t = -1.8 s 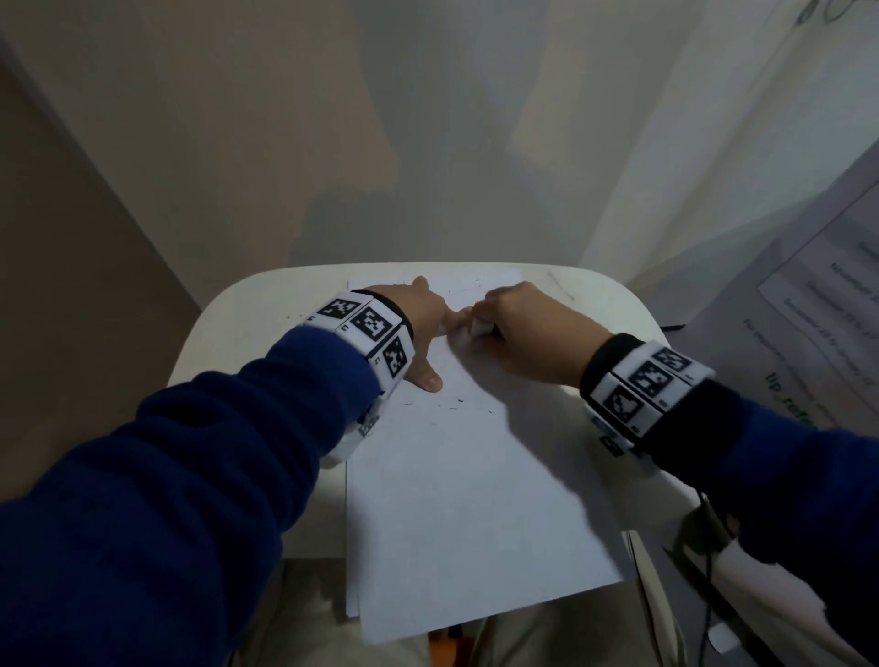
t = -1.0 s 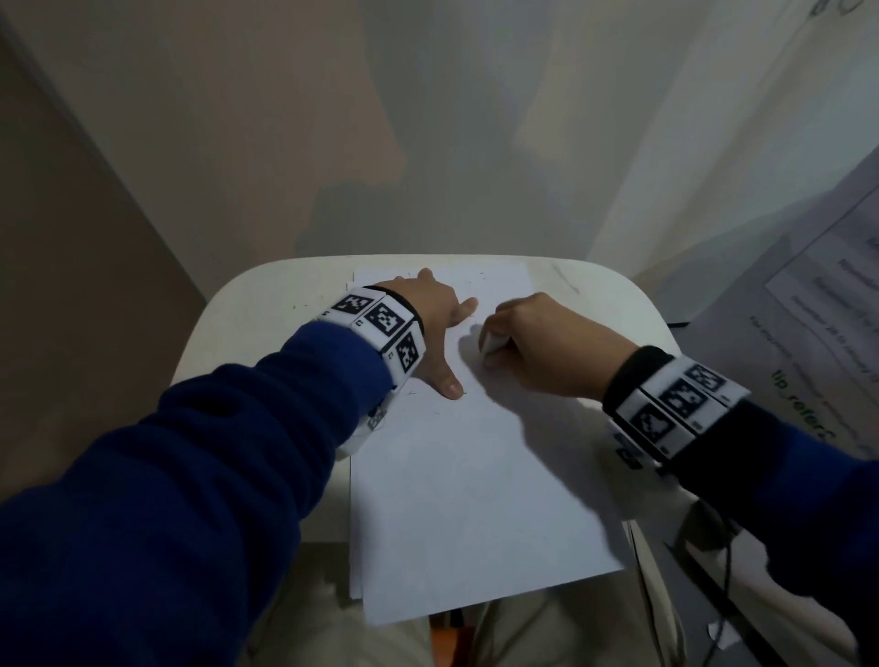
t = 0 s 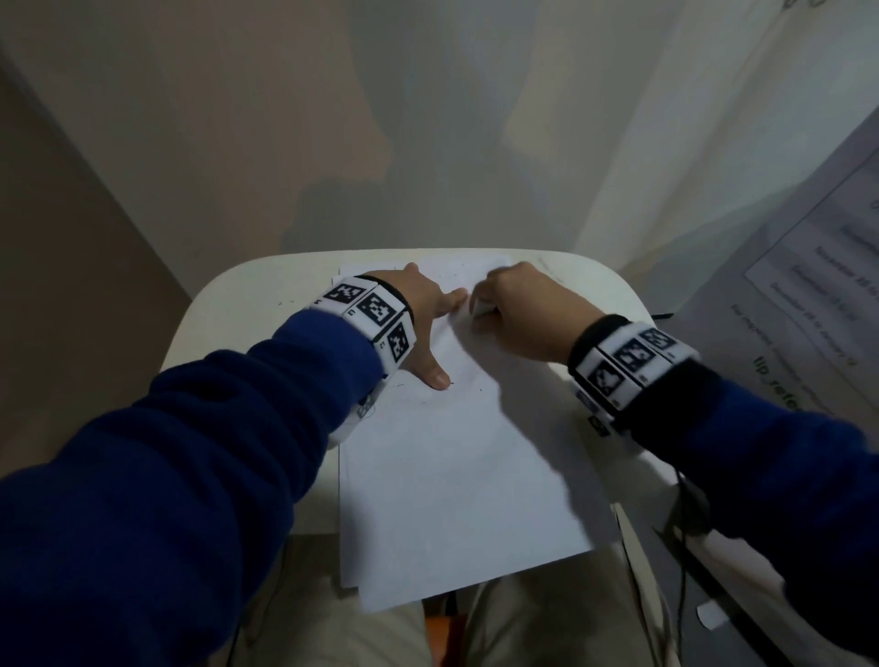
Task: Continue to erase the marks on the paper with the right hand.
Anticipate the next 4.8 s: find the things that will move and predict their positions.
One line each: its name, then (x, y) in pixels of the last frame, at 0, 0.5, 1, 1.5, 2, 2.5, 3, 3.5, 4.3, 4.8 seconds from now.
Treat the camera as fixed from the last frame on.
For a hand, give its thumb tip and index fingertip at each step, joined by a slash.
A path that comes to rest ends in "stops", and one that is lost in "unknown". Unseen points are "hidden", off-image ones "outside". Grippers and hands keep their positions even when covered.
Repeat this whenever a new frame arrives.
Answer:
white eraser: (481, 308) (490, 304) (496, 308) (506, 316) (515, 313) (522, 324) (508, 301) (502, 298) (498, 323) (496, 335)
right hand: (483, 320)/(481, 332) (491, 314)/(495, 329) (504, 313)/(509, 329) (514, 327)/(516, 340) (522, 324)/(521, 334) (530, 340)/(526, 348) (515, 313)/(516, 323) (507, 307)/(507, 321) (511, 333)/(509, 345) (507, 344)/(503, 357)

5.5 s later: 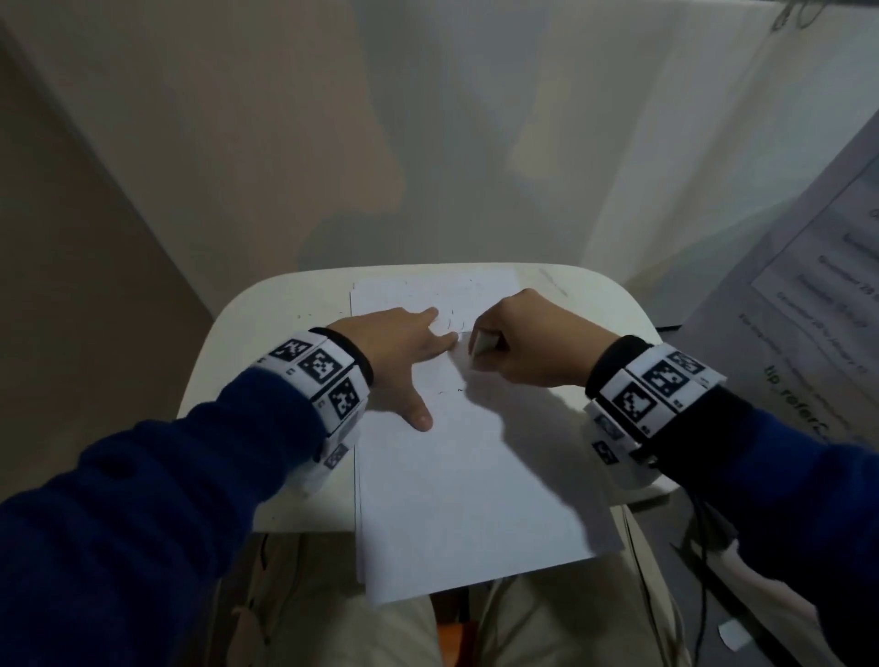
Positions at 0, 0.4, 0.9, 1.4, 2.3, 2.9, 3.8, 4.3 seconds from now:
white eraser: (483, 344) (471, 393) (474, 382) (474, 364) (477, 355) (483, 355) (490, 366) (499, 382)
left hand: (427, 424)/(448, 331) (425, 425)/(457, 327) (425, 421)/(463, 324) (427, 421)/(457, 328) (423, 426)/(455, 338) (422, 427)/(463, 332) (419, 423)/(472, 322) (418, 422)/(474, 318)
right hand: (493, 358)/(493, 370) (473, 407)/(488, 420) (478, 402)/(482, 407) (476, 375)/(481, 387) (480, 365)/(491, 382) (490, 365)/(489, 381) (491, 374)/(500, 394) (505, 392)/(506, 409)

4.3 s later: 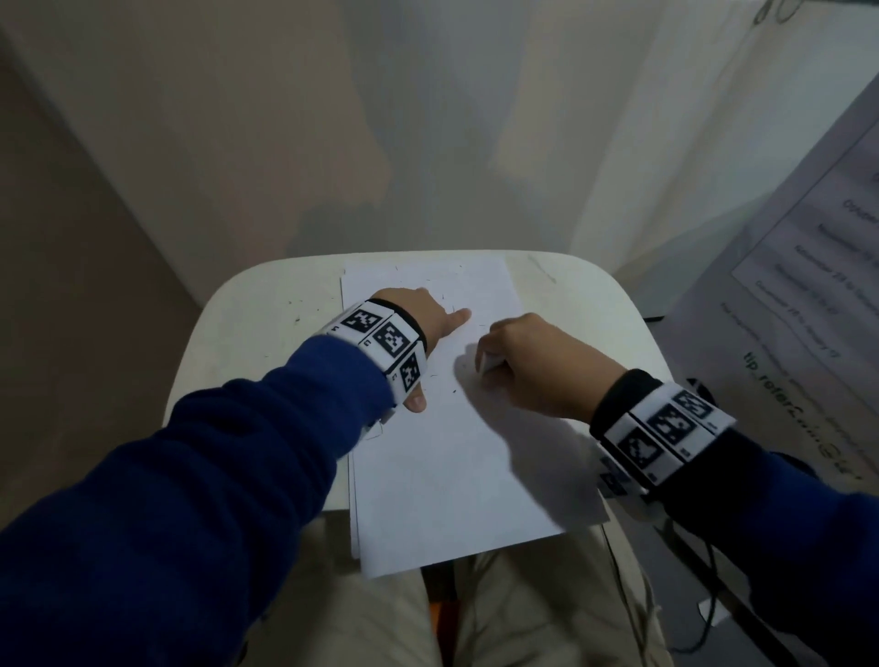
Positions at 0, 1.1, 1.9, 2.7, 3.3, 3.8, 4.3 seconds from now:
white eraser: (489, 363) (490, 326) (503, 340) (503, 334) (513, 352) (518, 339) (522, 329)
left hand: (410, 403)/(465, 303) (425, 384)/(462, 305) (465, 353)/(450, 314) (436, 400)/(488, 309) (432, 393)/(488, 308) (433, 388)/(491, 307) (443, 373)/(489, 305)
right hand: (495, 373)/(496, 389) (488, 332)/(497, 354) (511, 353)/(502, 361) (512, 348)/(509, 358) (528, 364)/(526, 375) (528, 351)/(523, 362) (532, 338)/(519, 349)

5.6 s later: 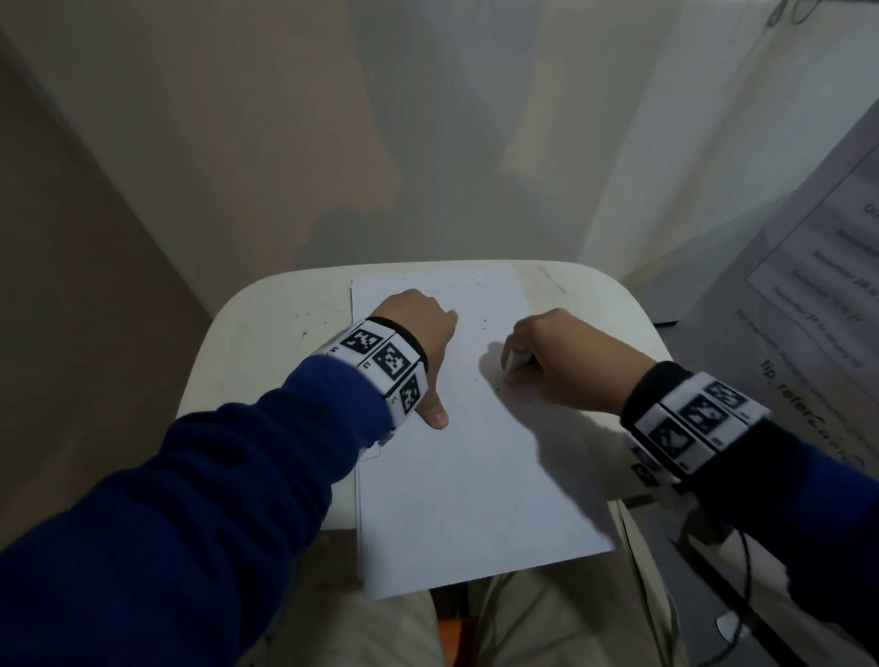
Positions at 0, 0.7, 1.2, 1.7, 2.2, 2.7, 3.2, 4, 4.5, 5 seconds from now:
white eraser: (515, 360) (511, 357) (507, 378) (505, 386) (513, 391) (498, 400) (523, 393) (503, 338) (516, 337) (500, 317)
left hand: (450, 425)/(440, 320) (450, 413)/(443, 316) (450, 413)/(441, 316) (441, 370)/(437, 328) (449, 409)/(438, 326) (448, 414)/(436, 326) (446, 399)/(436, 329) (446, 416)/(435, 331) stops
right hand: (527, 378)/(529, 384) (522, 374)/(517, 379) (520, 393)/(511, 402) (522, 401)/(508, 412) (529, 404)/(519, 416) (514, 414)/(511, 426) (537, 405)/(525, 415) (513, 352)/(501, 364) (523, 351)/(512, 360) (505, 327)/(495, 334)

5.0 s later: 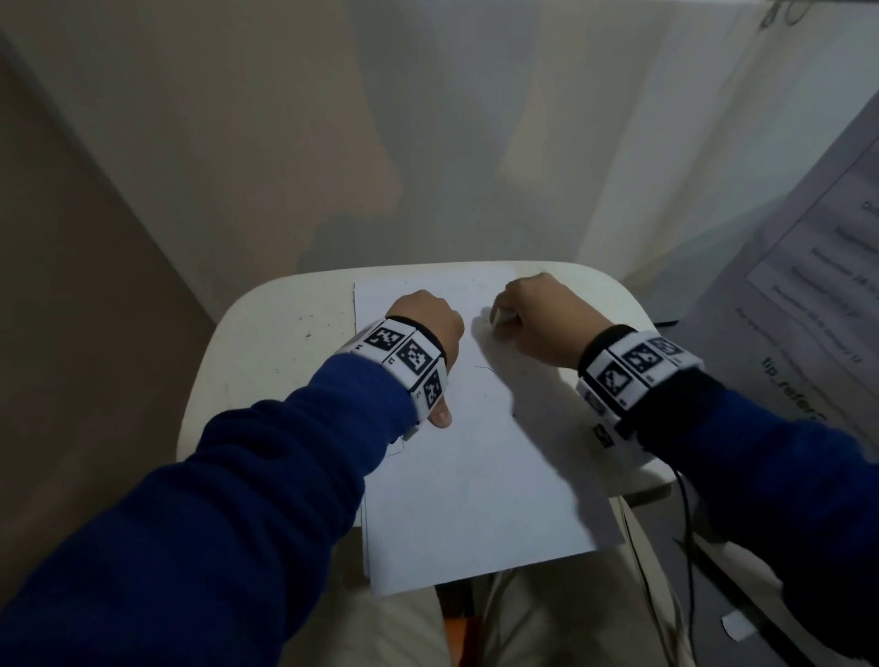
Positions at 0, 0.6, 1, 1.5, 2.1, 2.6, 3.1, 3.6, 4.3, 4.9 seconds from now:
white eraser: (501, 318) (505, 325) (497, 320) (516, 367) (506, 342) (522, 373) (530, 387) (510, 376) (499, 381) (489, 378)
left hand: (448, 414)/(436, 334) (448, 398)/(441, 331) (446, 379)/(438, 334) (447, 396)/(433, 341) (448, 401)/(437, 337) (449, 412)/(439, 331) (451, 414)/(442, 328) (450, 417)/(434, 337) stops
right hand: (506, 327)/(496, 334) (511, 337)/(505, 348) (507, 331)/(501, 345) (528, 376)/(523, 389) (515, 354)/(512, 367) (530, 382)/(518, 389) (538, 404)/(531, 411) (524, 391)/(521, 404) (507, 390)/(510, 400) (491, 398)/(501, 388)

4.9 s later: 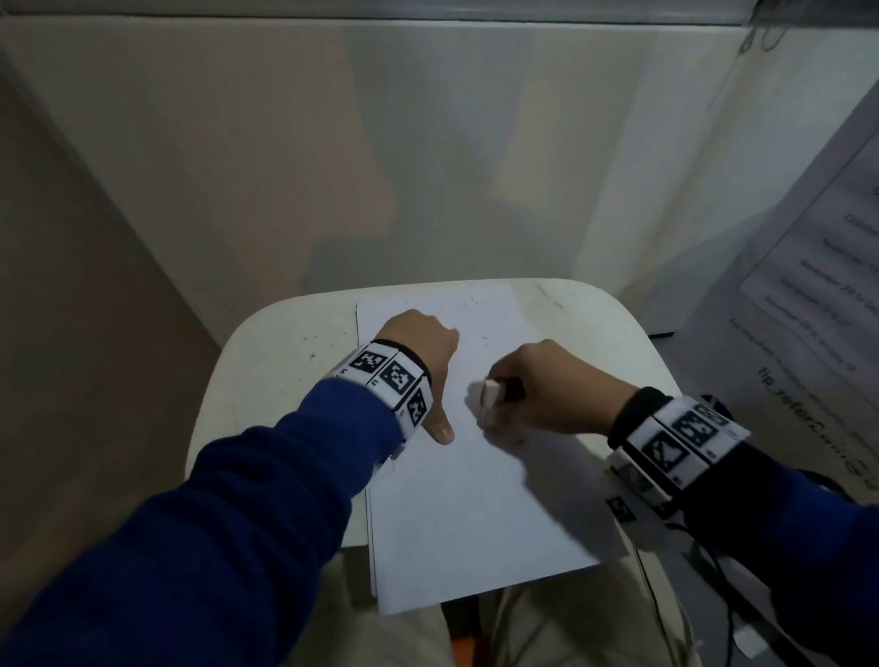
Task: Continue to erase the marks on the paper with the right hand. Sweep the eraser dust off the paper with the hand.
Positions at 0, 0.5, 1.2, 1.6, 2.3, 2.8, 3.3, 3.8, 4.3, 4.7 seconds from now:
white eraser: (490, 395) (486, 394) (458, 382) hidden hidden hidden (329, 350) (329, 350) hidden hidden
stack of white paper sheets: (467, 425) (467, 425) (467, 425) (467, 425) (467, 425) (456, 411) (445, 415) (467, 427) (490, 401) (522, 372)
left hand: (454, 440)/(441, 346) (467, 362)/(461, 363) (468, 393)/(448, 357) (318, 341)/(330, 336) (378, 371)/(367, 384) (427, 349)/(414, 308) (370, 418)/(309, 353) (395, 419)/(357, 395) (418, 388)/(384, 349) (445, 337)/(442, 287)
right hand: (492, 414)/(502, 404) (493, 409)/(524, 387) (515, 411)/(483, 341) (523, 419)/(452, 349) (522, 350)/(533, 315) (519, 364)/(525, 300) (492, 333)/(511, 285) (530, 363)/(578, 306) (559, 355)/(595, 330) (598, 348)/(638, 357)

